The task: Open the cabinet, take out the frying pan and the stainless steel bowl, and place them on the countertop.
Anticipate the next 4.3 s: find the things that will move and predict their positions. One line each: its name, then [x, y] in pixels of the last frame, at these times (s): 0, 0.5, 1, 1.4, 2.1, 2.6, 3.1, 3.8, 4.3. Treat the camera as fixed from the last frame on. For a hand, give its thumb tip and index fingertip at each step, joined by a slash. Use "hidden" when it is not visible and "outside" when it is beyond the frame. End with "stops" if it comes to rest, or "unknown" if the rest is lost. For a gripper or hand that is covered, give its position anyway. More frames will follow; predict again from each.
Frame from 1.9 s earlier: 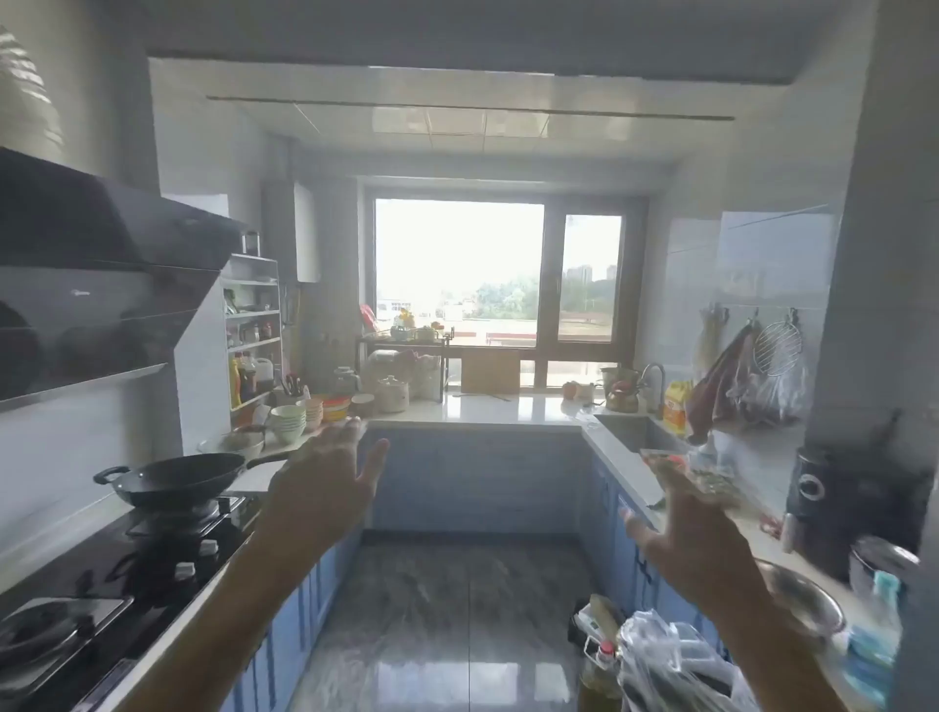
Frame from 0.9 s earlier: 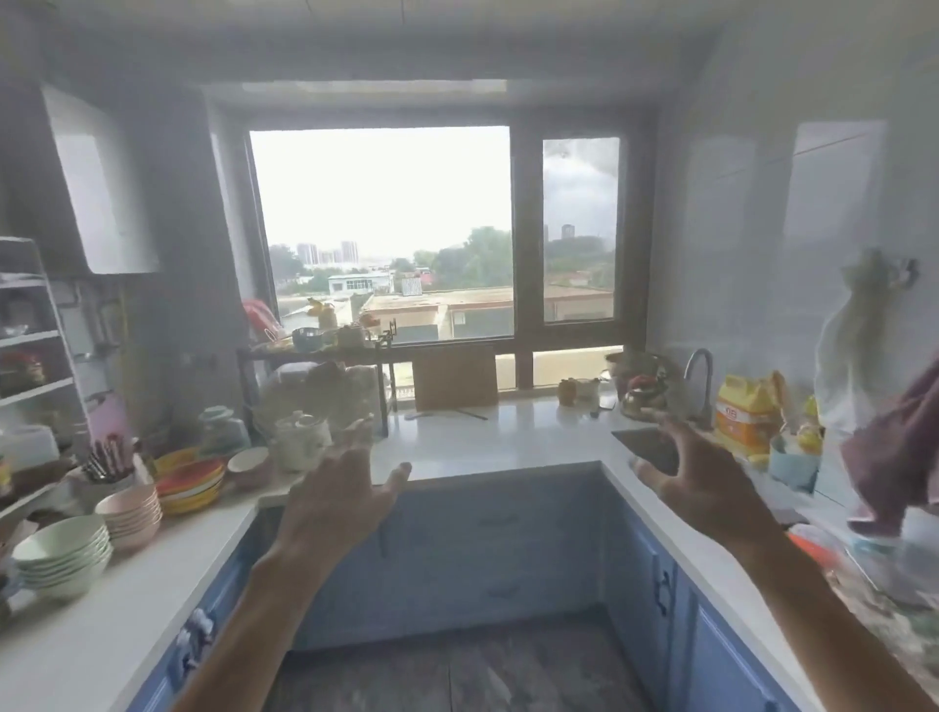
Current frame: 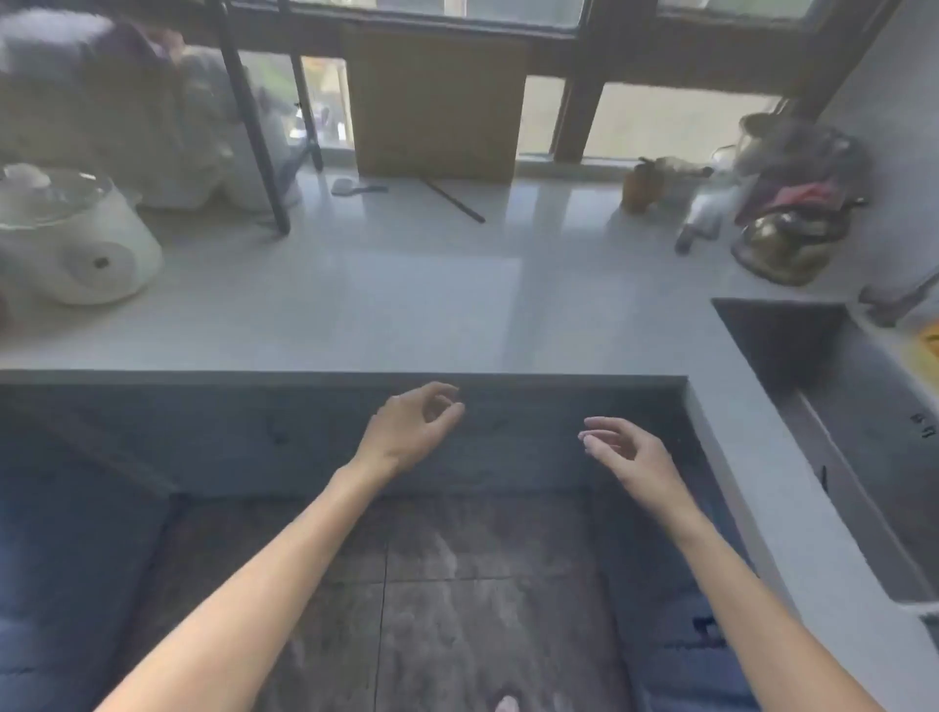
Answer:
blue pull-out drawer: [514, 427] [514, 427] [474, 430] [477, 463] [484, 583] [485, 614] [473, 618] stops
left hand: [464, 407]/[465, 395] [472, 442]/[468, 427] [471, 437]/[471, 438] [476, 483]/[476, 485] [485, 611]/[486, 609] [487, 636]/[489, 628] [476, 670]/[473, 638] [345, 472]/[348, 475] [365, 478]/[358, 454]
right hand: [583, 446]/[577, 432] [481, 439]/[479, 432] [479, 433]/[481, 438] [483, 478]/[485, 483] [493, 602]/[494, 604] [493, 629]/[496, 627] [492, 680]/[494, 631] [482, 479]/[479, 473] [439, 452]/[435, 440]

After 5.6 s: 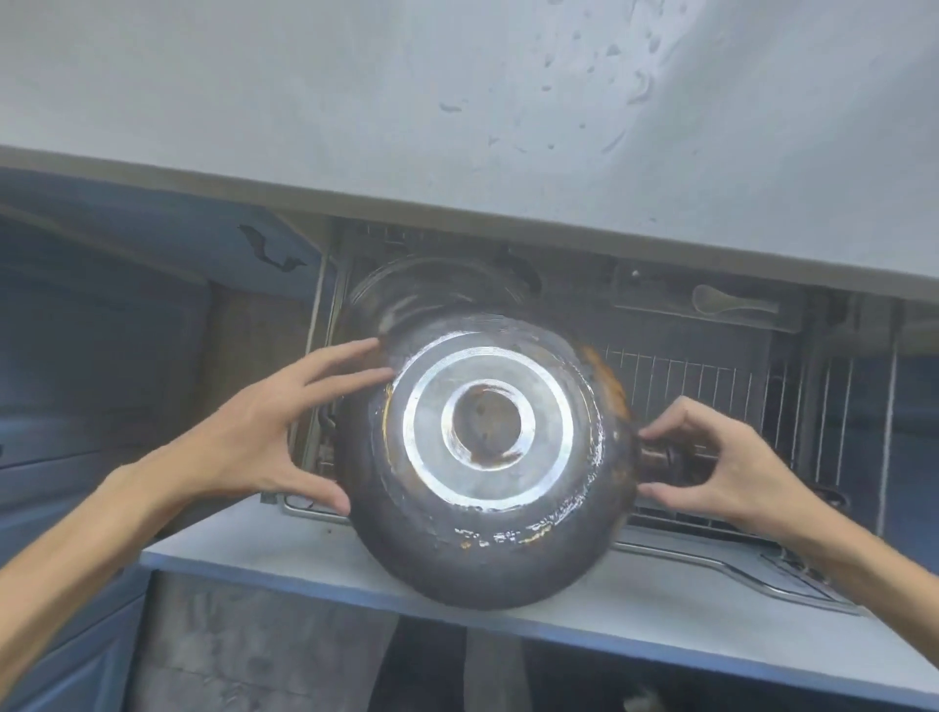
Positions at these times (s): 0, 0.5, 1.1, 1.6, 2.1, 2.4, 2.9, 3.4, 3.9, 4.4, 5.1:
black frying pan: [487, 455] [497, 108] outside [429, 9] [369, 6] stops
two-handled stainless steel bowl: [437, 298] [437, 298] [437, 298] [437, 298] [437, 298] [422, 353] [461, 357] [569, 425] outside outside outside
left hand: [356, 515]/[396, 369] outside outside outside [341, 429]/[346, 405] [368, 418]/[367, 395] [386, 429]/[385, 387] [423, 441]/[453, 401] outside outside outside
right hand: [632, 497]/[645, 451] [902, 84]/[842, 61] [641, 23]/outside [616, 24]/outside [523, 343]/[516, 328] [517, 331]/[512, 290] [554, 354]/[552, 299] [664, 468]/[661, 421] outside outside outside

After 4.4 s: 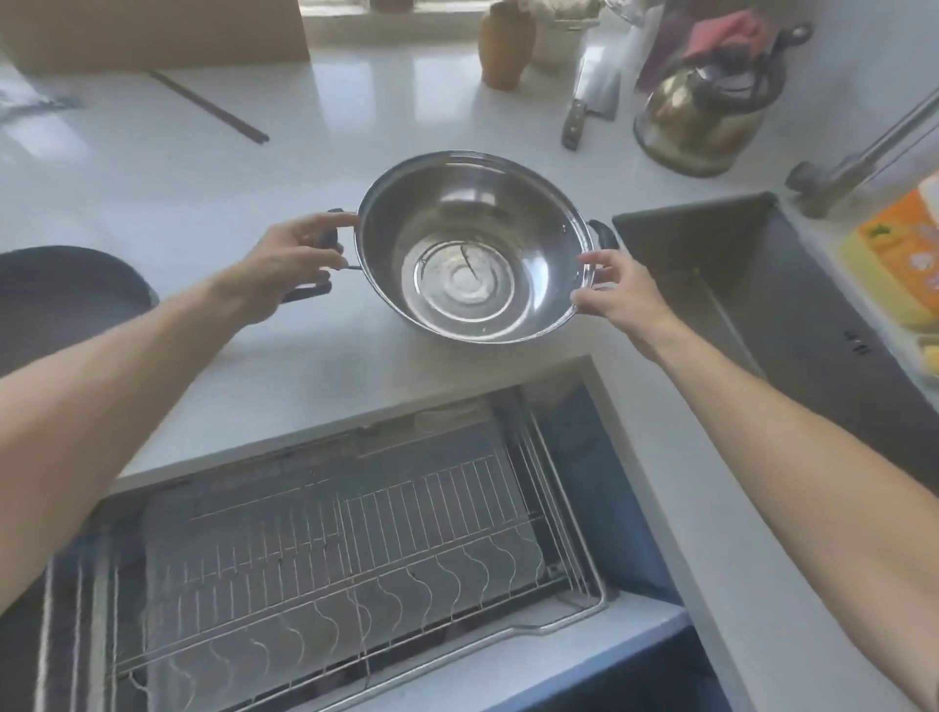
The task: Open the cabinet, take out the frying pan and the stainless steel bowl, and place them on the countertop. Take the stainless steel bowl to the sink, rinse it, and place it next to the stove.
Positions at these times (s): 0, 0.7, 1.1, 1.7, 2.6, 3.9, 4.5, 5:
blue pull-out drawer: [440, 690] [440, 690] [440, 690] [440, 690] [354, 705] [313, 468] hidden hidden
two-handled stainless steel bowl: [474, 248] [474, 257] [474, 257] [474, 257] [474, 257] [474, 257] [474, 257] [455, 273]
left hand: [348, 267]/[369, 230] [319, 309]/[338, 256] outside outside outside [313, 481]/[312, 485] [266, 343]/[281, 324] [340, 217]/[348, 217]
right hand: [576, 299]/[577, 265] [573, 348]/[590, 314] outside outside outside [332, 470]/[336, 467] [476, 398]/[486, 404] [595, 247]/[589, 235]

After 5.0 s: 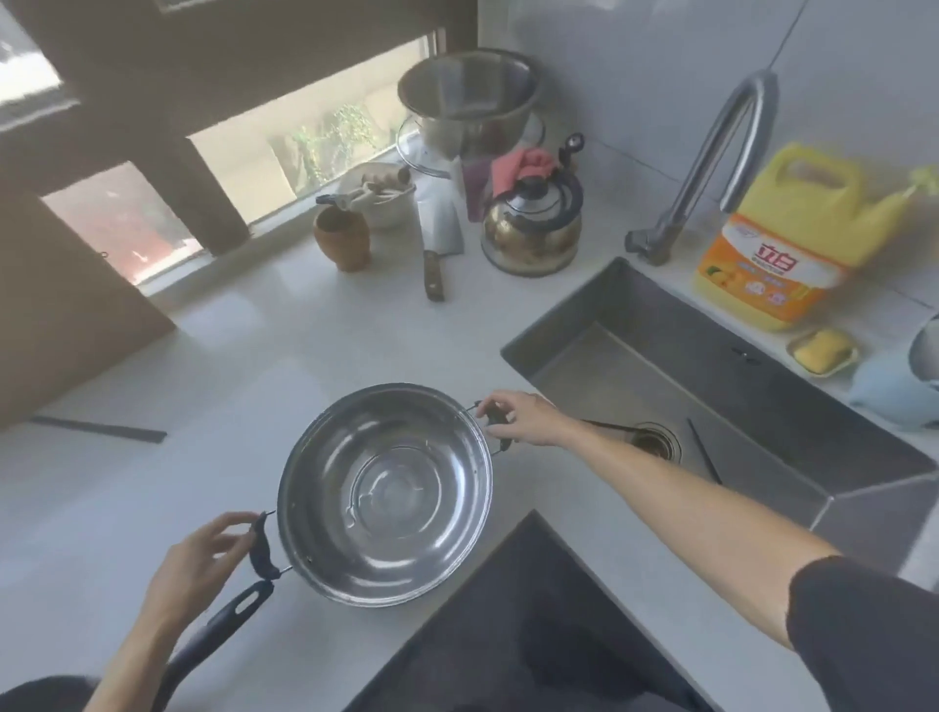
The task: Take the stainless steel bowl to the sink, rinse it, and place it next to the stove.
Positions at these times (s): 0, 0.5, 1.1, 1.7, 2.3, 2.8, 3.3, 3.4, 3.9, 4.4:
two-handled stainless steel bowl: [386, 495] [494, 384] [647, 406] [622, 427] [624, 426] [631, 422] [655, 392] [662, 375] [635, 361] [651, 382]
left hand: [259, 535]/[265, 531] [377, 355]/[388, 343] [586, 343]/[598, 339] [618, 328]/[615, 319] [637, 242]/[630, 225] [580, 360]/[589, 364] [568, 363]/[572, 358] [575, 360]/[575, 359] [607, 273]/[635, 263] [561, 374]/[572, 366]
right hand: [491, 431]/[482, 420] [631, 377]/[626, 359] [733, 447]/[733, 425] [702, 454]/[700, 438] [703, 458]/[703, 441] [697, 472]/[702, 459] [763, 380]/[753, 367] [773, 360]/[766, 345] [690, 419]/[690, 407] [752, 363]/[743, 345]

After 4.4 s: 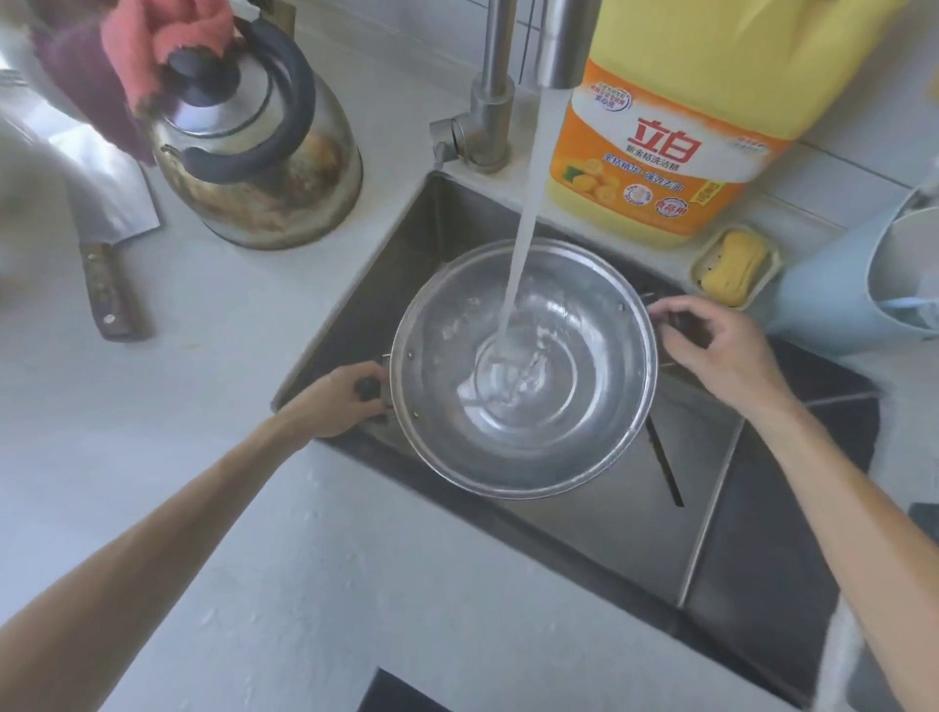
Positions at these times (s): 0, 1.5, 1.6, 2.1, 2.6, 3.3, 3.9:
two-handled stainless steel bowl: [524, 368] [513, 349] [502, 372] [524, 379] [559, 314] [572, 352] [482, 345]
left hand: [385, 407]/[396, 396] [379, 300]/[409, 282] [400, 299]/[431, 286] [382, 388]/[353, 334] [427, 331]/[419, 330] [439, 301]/[456, 292] [352, 286]/[368, 290]
right hand: [655, 330]/[639, 309] [617, 402]/[618, 392] [582, 423]/[580, 406] [653, 349]/[643, 308] [694, 355]/[707, 329] [679, 429]/[671, 403] [585, 379]/[572, 373]

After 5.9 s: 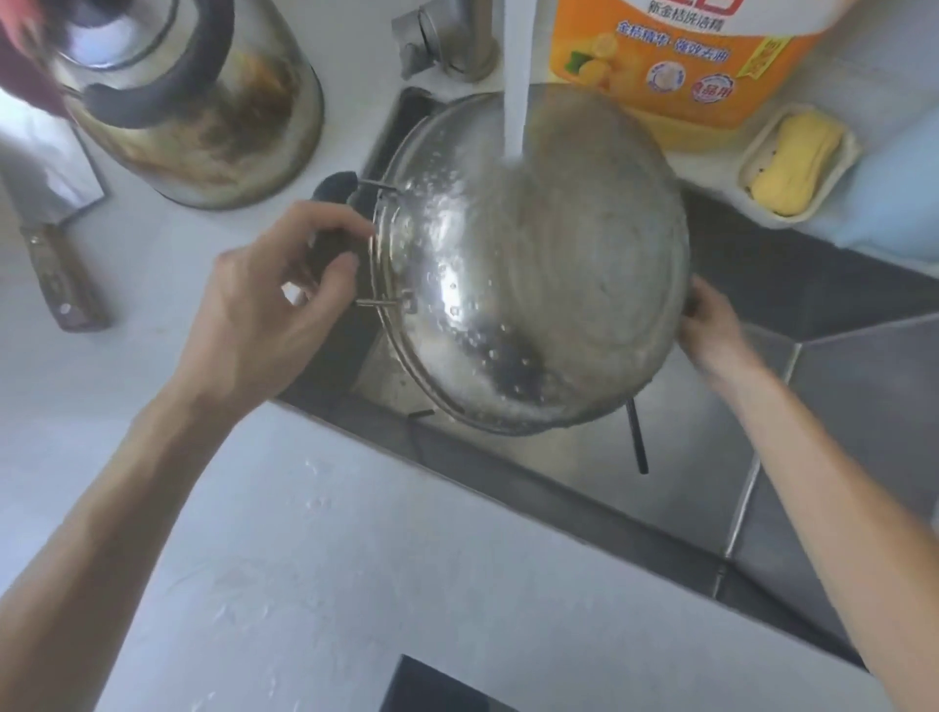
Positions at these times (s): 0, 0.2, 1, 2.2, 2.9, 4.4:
two-handled stainless steel bowl: [531, 260] [511, 318] [554, 233] [524, 355] [527, 358] [550, 319]
left hand: [349, 254]/[380, 226] [360, 236]/[391, 176] [382, 290]/[381, 283] [408, 345]/[416, 338] [438, 131]/[429, 87] [397, 345]/[415, 322]
right hand: [651, 314]/[638, 283] [606, 382]/[599, 378] [721, 249]/[728, 216] [637, 381]/[635, 362] [637, 383]/[633, 364] [688, 382]/[698, 371]

